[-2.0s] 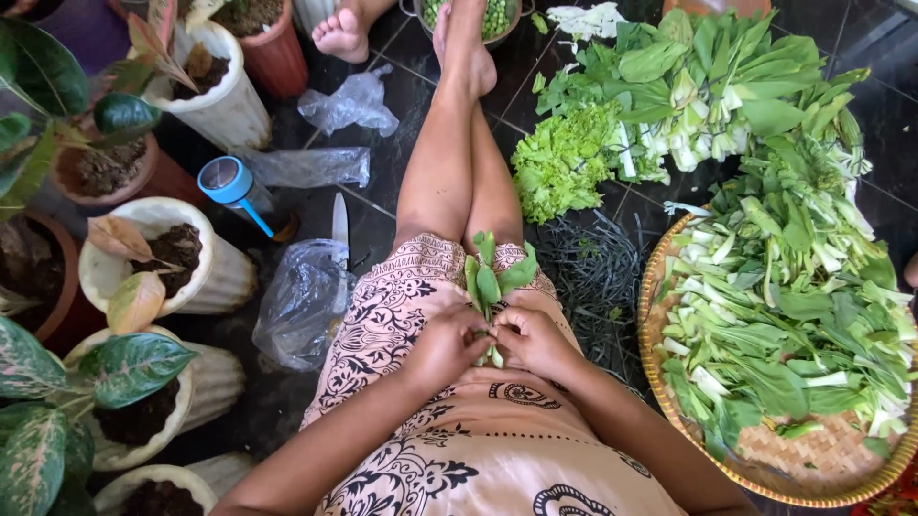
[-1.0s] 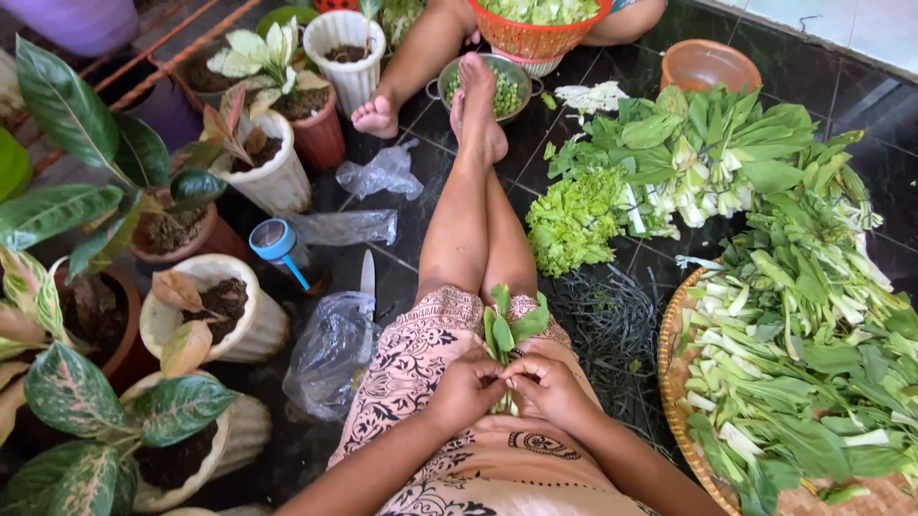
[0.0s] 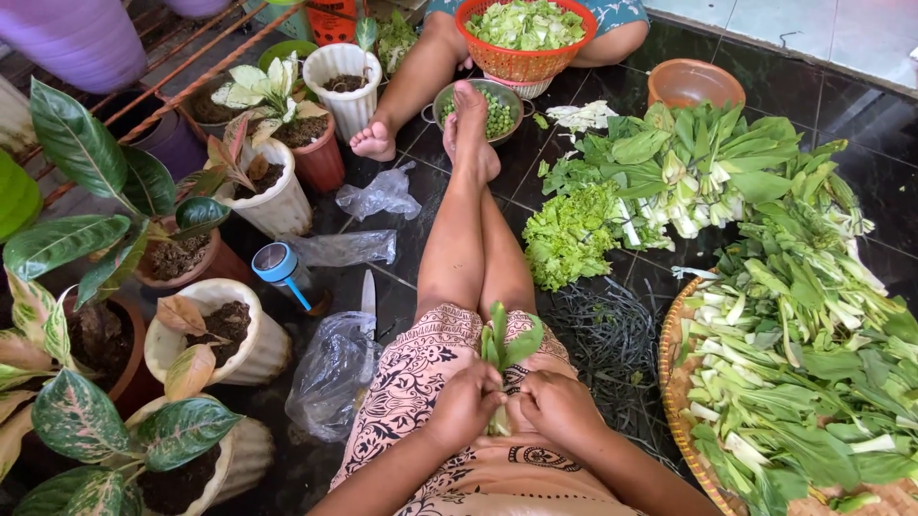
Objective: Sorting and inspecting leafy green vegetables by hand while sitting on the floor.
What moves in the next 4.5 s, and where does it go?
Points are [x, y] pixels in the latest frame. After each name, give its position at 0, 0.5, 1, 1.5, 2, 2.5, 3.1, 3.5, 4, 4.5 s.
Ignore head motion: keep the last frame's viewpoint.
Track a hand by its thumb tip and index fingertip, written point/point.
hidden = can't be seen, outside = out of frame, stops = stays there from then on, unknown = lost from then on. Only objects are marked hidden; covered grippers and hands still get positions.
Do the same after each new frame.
left hand: [496, 400]/[496, 382] [496, 409]/[502, 407] [485, 403]/[491, 403] [485, 397]/[492, 396] [489, 402]/[494, 402] [494, 402]/[497, 400] [482, 393]/[489, 394] [482, 382]/[483, 382] stops
right hand: [529, 397]/[533, 398] [513, 397]/[516, 399] [495, 403]/[490, 387] [502, 407]/[495, 393] [505, 411]/[500, 394] [504, 405]/[500, 389] [498, 397]/[500, 392] [496, 393]/[497, 378] [496, 391]/[493, 392] [507, 385]/[507, 386]

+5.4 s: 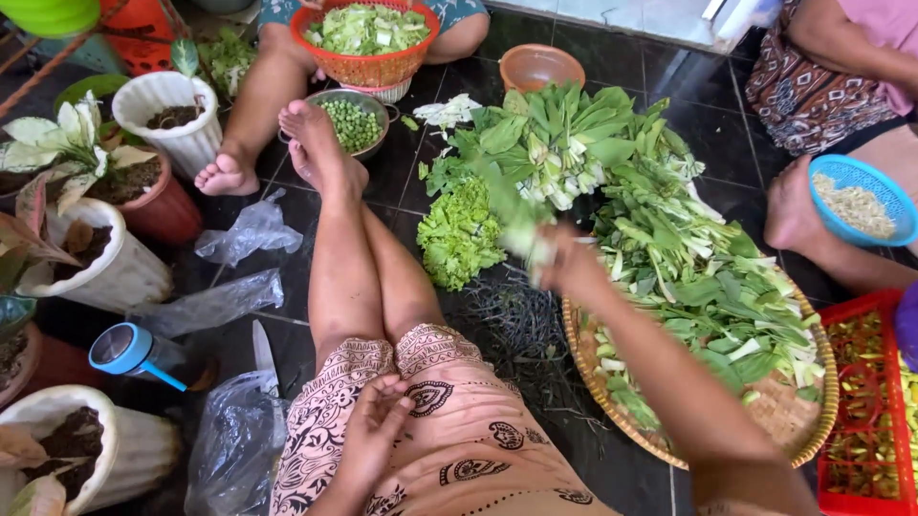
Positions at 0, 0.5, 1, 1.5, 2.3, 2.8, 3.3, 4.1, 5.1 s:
slim bok choy bunch: [519, 222] [513, 171] [513, 171] [513, 171] hidden hidden hidden hidden hidden
short dark tie strip: hidden hidden hidden [572, 354] [451, 385] [427, 391] [443, 389] [529, 326] hidden
left hand: [406, 405]/[399, 380] [407, 414]/[405, 387] [408, 414]/[409, 395] [409, 415]/[412, 397] [456, 402]/[455, 382] [422, 389]/[428, 382] [452, 421]/[420, 366] [428, 410]/[420, 380] [432, 406]/[432, 389]
right hand: [535, 270]/[539, 231] [540, 288]/[542, 276] [626, 348]/[640, 327] [583, 367]/[571, 347] [483, 404]/[477, 404] [475, 409]/[459, 385] [455, 411]/[450, 412] [537, 331]/[533, 328] [489, 306]/[484, 302]

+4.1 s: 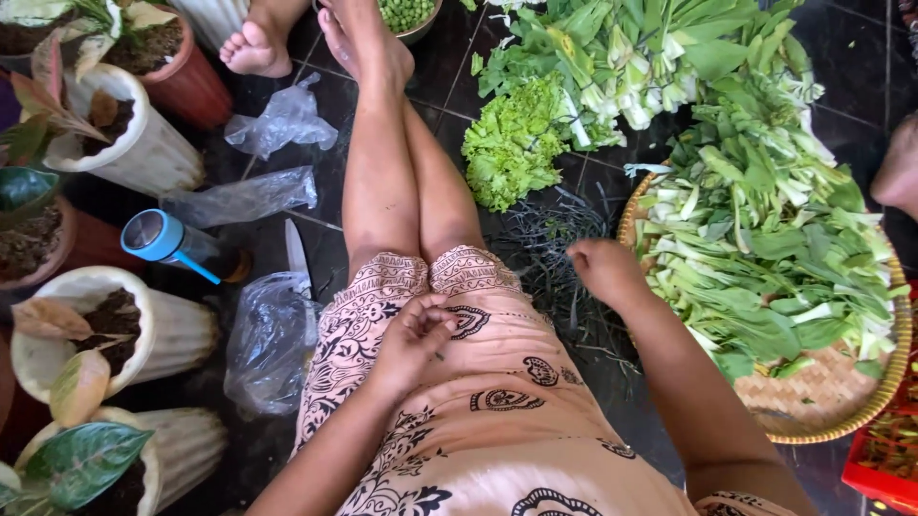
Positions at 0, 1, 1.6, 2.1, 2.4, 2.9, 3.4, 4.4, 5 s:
broad-leafed bok choy bunch with a yellow stalk: hidden hidden hidden [767, 304] [767, 304] [766, 298] [743, 304] [736, 294] [720, 298]
long thin dark tie strip: hidden [519, 219] [480, 309] [462, 345] stops
left hand: [454, 329]/[448, 299] [458, 325]/[460, 308] [404, 329]/[415, 334] [323, 388]/[325, 342] [254, 344]/[243, 318] [317, 298]/[322, 291] [322, 303]/[326, 294] [324, 292]/[330, 287] [325, 289]/[329, 284]
right hand: [577, 261]/[572, 258] [529, 229]/[524, 224] [495, 317]/[487, 312] [535, 319]/[521, 302] [698, 330]/[694, 319] [734, 325]/[736, 328] [680, 340]/[700, 322] [738, 310]/[762, 286] [703, 325]/[702, 308]

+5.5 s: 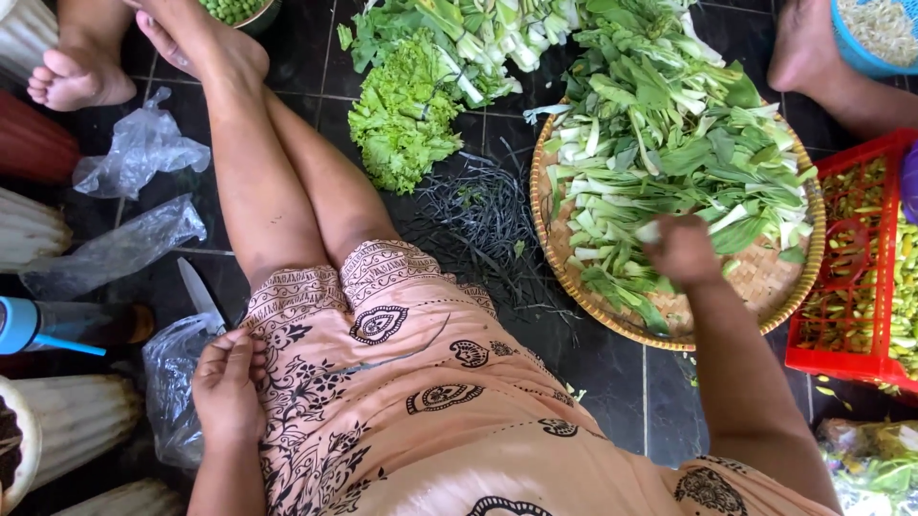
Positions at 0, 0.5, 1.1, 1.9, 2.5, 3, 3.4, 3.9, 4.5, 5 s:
broad-leafed bok choy bunch with a yellow stalk: [641, 247] [657, 242] [621, 219] [309, 328] [332, 337] [303, 288] [329, 351] [340, 353] [339, 350] [331, 349]
long thin dark tie strip: [407, 354] [407, 354] [407, 354] [318, 394] [335, 382] [348, 388] [340, 369] [348, 366] [364, 356] [369, 345]
left hand: [242, 341]/[245, 333] [242, 343]/[245, 335] [240, 347]/[245, 338] [296, 430]/[279, 414] [308, 419]/[306, 393] [311, 412]/[316, 401] [312, 397]/[313, 389] [311, 400]/[314, 389] [333, 386]/[333, 377] [355, 387]/[333, 351]
right hand: [651, 246]/[658, 230] [654, 223]/[673, 214] [652, 168]/[644, 192] [336, 382]/[302, 374] [366, 427]/[339, 385] [327, 366]/[321, 357] [353, 413]/[335, 411] [431, 348]/[420, 327] [378, 366]/[371, 354] [357, 369]/[347, 371]

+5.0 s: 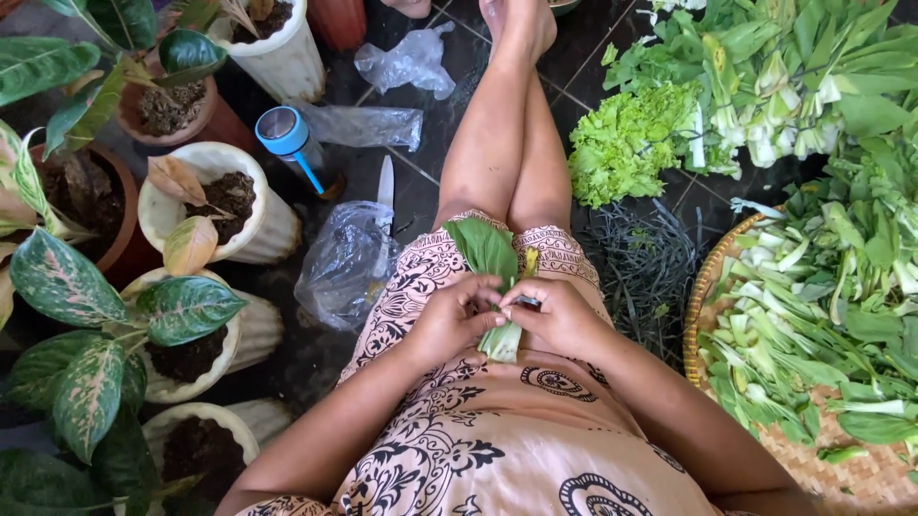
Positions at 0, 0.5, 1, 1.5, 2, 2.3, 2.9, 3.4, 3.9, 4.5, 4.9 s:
broad-leafed bok choy bunch with a yellow stalk: [498, 284] [497, 286] [498, 285] [495, 283] [499, 283] [502, 282] [503, 284] [509, 284] [514, 291] stops
left hand: [504, 323]/[502, 286] [503, 314]/[500, 299] [506, 318]/[508, 315] [496, 309]/[502, 306] [496, 313]/[500, 314] [504, 317]/[513, 314] [495, 313]/[504, 309] [499, 313]/[508, 310] [508, 318]/[512, 318] [502, 318]/[507, 315] [502, 312]/[503, 315]
right hand: [511, 311]/[502, 308] [520, 323]/[515, 280] [518, 290]/[509, 239] [517, 313]/[510, 313] [515, 324]/[520, 324] [521, 319]/[524, 315] [520, 321]/[523, 313] [525, 321]/[525, 315] [535, 328]/[540, 316] [540, 323]/[536, 318] [548, 313]/[547, 316]

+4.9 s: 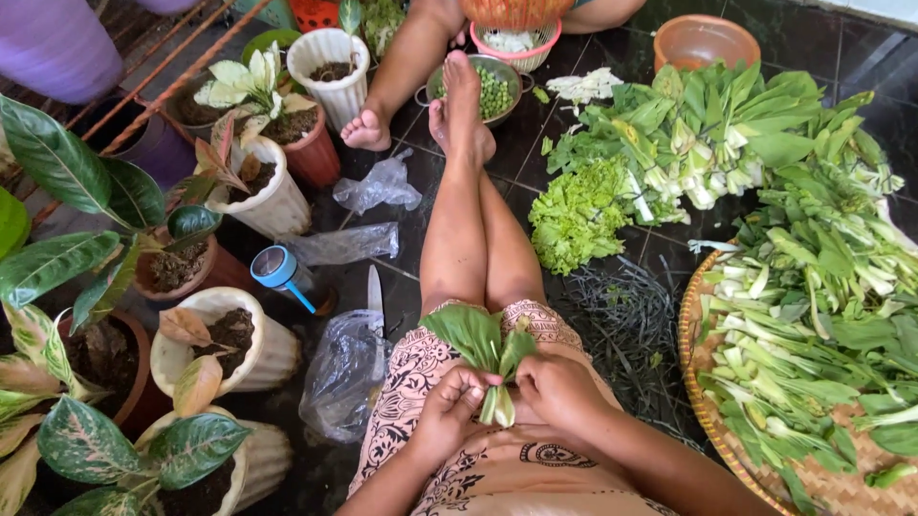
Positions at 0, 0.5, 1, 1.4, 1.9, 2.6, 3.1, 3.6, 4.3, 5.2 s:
left hand: [481, 389]/[482, 392] [482, 389]/[486, 390] [494, 403]/[495, 400] [486, 390]/[489, 395] [485, 388]/[492, 388] [480, 402]/[482, 379] [481, 399]/[466, 358] [483, 393]/[465, 363] [480, 391]/[484, 387] [475, 401]/[473, 397]
right hand: [529, 380]/[529, 383] [532, 380]/[535, 383] [494, 383]/[490, 383] [496, 395]/[495, 379] [498, 397]/[493, 382] [495, 388]/[501, 383] [490, 391]/[489, 388] [487, 383]/[487, 375] [496, 385]/[489, 384] [508, 381]/[507, 367]

